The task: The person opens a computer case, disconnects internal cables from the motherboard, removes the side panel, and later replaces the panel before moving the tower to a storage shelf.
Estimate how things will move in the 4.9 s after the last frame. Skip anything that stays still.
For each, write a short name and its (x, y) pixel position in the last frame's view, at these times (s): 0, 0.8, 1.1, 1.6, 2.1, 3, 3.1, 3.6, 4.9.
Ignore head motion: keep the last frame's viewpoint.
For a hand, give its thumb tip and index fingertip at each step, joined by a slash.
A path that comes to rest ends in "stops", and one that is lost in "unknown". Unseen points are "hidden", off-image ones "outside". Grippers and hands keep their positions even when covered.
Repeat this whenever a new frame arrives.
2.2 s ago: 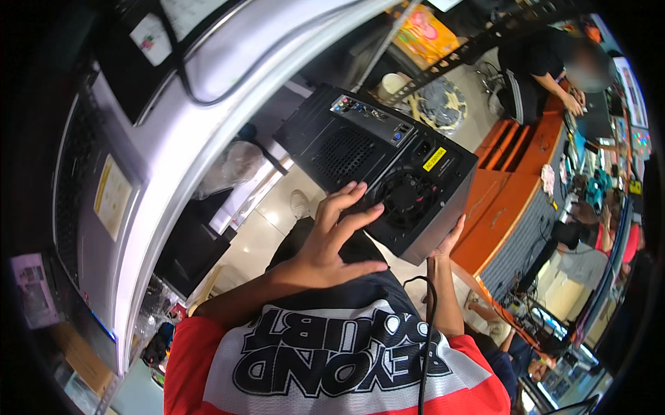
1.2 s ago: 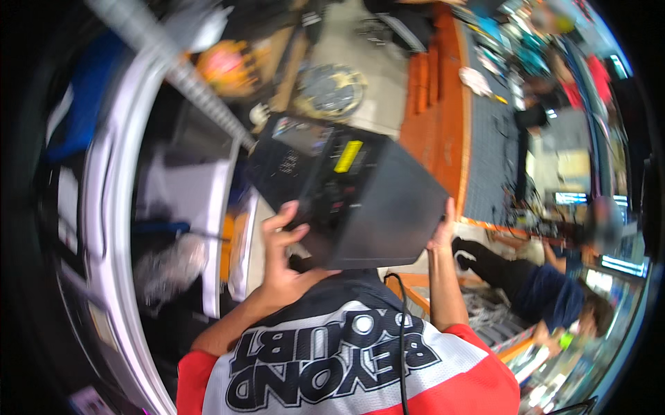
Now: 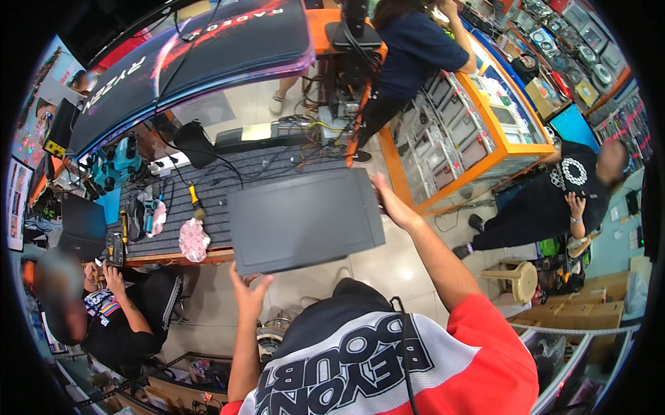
black computer tower case: (306, 220) (297, 224) (295, 230) (285, 225) (279, 215) (289, 212) stops
black vented side panel: hidden (290, 226) (287, 228) (277, 221) (267, 216) (162, 220) (151, 226) (161, 245) (171, 244)
left hand: (272, 277)/(244, 259) (257, 219)/(249, 216) (250, 218)/(248, 224) (253, 227)/(248, 214) (242, 216)/(242, 207) (119, 251)/(117, 241) (114, 262)/(110, 251) (134, 274)/(133, 270) (145, 263)/(146, 261)
right hand: (379, 177)/(364, 177) (348, 181)/(334, 186) (335, 186)/(325, 196) (312, 222)/(329, 184) (297, 208)/(323, 173) (348, 168)/(349, 161) (345, 172)/(344, 168) (299, 234)/(297, 232) (305, 242)/(304, 242)

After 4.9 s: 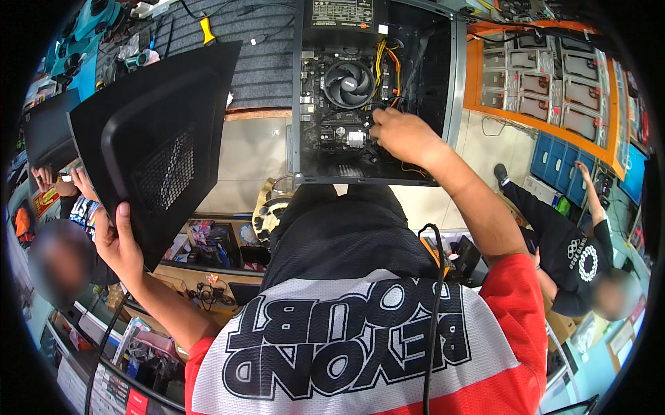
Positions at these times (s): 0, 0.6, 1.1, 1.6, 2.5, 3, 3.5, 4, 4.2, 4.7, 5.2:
black vented side panel: (158, 150) (165, 151) (166, 150) (172, 151) (181, 145) (184, 149) (217, 135) (188, 137) (179, 144) hidden outside
yellow and black CPU power cable: (379, 57) (379, 57) (379, 57) (379, 57) (379, 57) (379, 54) (392, 51) (362, 68) stops
left hand: (122, 208)/(122, 200) (127, 206)/(124, 204) (130, 203)/(127, 214) (133, 200)/(126, 218) (139, 191)/(134, 211) (143, 191)/(139, 210) (182, 156)/(170, 175) (129, 221)/(118, 216) (94, 288)/(81, 275) (198, 252)/(144, 208) (201, 253)/(192, 240)
right hand: (388, 136)/(383, 132) (395, 123)/(385, 109) (408, 127)/(396, 121) (385, 116)/(391, 117) (394, 90)/(379, 65) (379, 69)/(386, 76) (390, 62)/(393, 54) (383, 101)/(397, 29) (341, 204)/outside unknown

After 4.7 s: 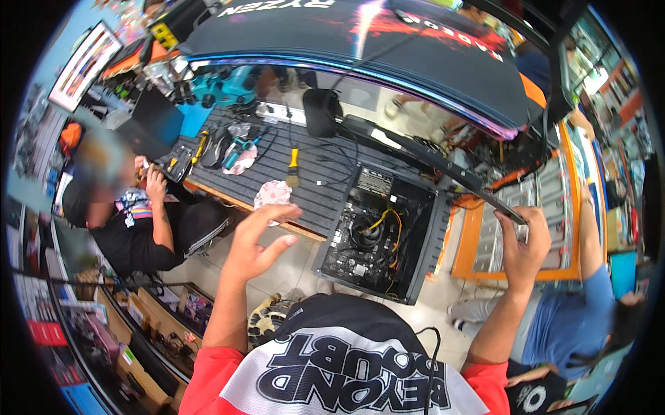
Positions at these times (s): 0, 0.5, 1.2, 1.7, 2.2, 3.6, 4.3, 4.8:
black vented side panel: (431, 161) (391, 146) (379, 127) (381, 137) stops
yellow and black CPU power cable: (378, 221) (378, 221) (378, 221) (378, 221) (393, 212) (387, 209) (376, 211) (381, 219)
left hand: (294, 238)/(294, 210) (260, 265)/(260, 255) (237, 264)/(239, 259) (272, 241)/(275, 237) (341, 228)/(342, 219) (339, 237)/(333, 222) (340, 241)/(332, 227) (347, 236)/(340, 216)
right hand: (505, 216)/(515, 213) (428, 142)/(438, 133) (413, 111)/(416, 89) (417, 195)/(420, 191) (371, 230)/(370, 224) (356, 212)/(359, 208) (368, 212)/(369, 207) (380, 223)/(374, 218)

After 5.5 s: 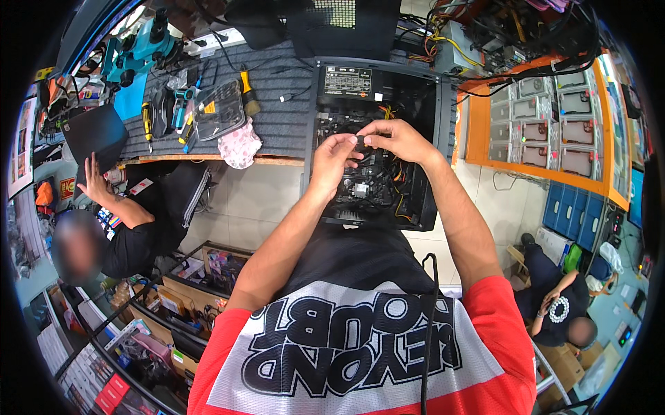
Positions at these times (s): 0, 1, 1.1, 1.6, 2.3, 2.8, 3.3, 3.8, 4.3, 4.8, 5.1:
yellow and black CPU power cable: (364, 139) (371, 112) (370, 111) (372, 111) (371, 111) (376, 111) (375, 111) (360, 130) (351, 128) (379, 108) (373, 112)
left hand: (354, 139)/(357, 140) (332, 199)/(336, 191) (333, 199)/(336, 191) (332, 199)/(336, 190) (331, 199)/(335, 191) (324, 160)/(308, 138) (323, 159)/(306, 136) (346, 140)/(347, 130) (342, 135)/(337, 131) (323, 155)/(307, 138) (324, 158)/(310, 141)
right hand: (367, 142)/(362, 138) (331, 123)/(338, 124) (332, 123)/(338, 124) (335, 123)/(338, 123) (331, 123)/(333, 121) (335, 123)/(336, 121) (333, 122)/(334, 119) (353, 144)/(356, 130) (358, 137)/(351, 127) (340, 126)/(339, 122) (332, 123)/(330, 120)

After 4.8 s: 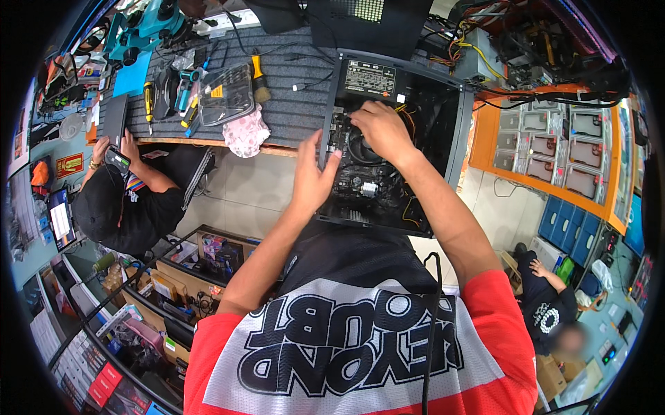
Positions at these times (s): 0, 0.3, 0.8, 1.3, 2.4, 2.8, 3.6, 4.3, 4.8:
yellow and black CPU power cable: (399, 109) (391, 112) (389, 112) (388, 111) (364, 112) stops
left hand: (338, 152)/(323, 133) (338, 156)/(325, 136) (337, 157)/(323, 135) (338, 157)/(324, 135) (341, 159)/(322, 134) (339, 159)/(322, 133) (401, 205)/(401, 190) (402, 209)/(403, 194) (395, 205)/(400, 188)
right hand: (358, 124)/(357, 119) (348, 119)/(346, 115) (353, 121)/(350, 117) (350, 121)/(351, 120) (397, 132)/(403, 135) (409, 169)/(410, 166) (411, 172)/(406, 166) (415, 172)/(412, 164) (400, 163)/(403, 163)

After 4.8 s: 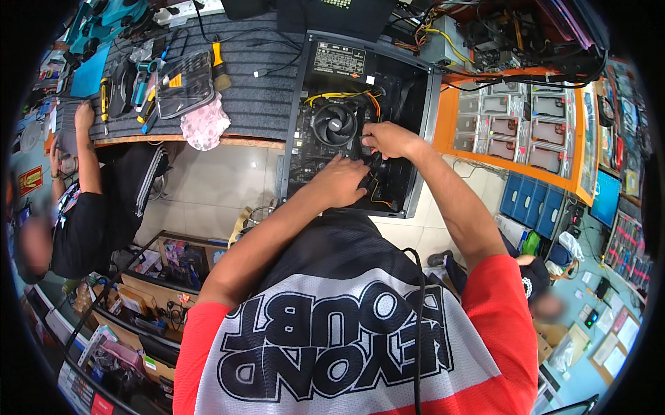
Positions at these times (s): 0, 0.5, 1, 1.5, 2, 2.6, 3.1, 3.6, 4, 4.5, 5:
multicolored motherboard power cable bundle: (371, 148) (374, 145) (372, 143) (372, 145) (376, 142) (376, 143) (378, 133) (378, 140) stops
left hand: (365, 187)/(369, 170) (313, 88)/(301, 75) (312, 88)/(300, 76) (313, 90)/(303, 78) stops
right hand: (367, 145)/(370, 146) (369, 143)/(376, 144) (371, 153)/(380, 152) (370, 138)/(377, 143) (373, 154)/(382, 152) (378, 147)/(381, 142) (380, 121)/(383, 128) (376, 137)/(386, 144) (375, 152)/(385, 149) (380, 153)/(382, 145) (376, 152)/(382, 144)

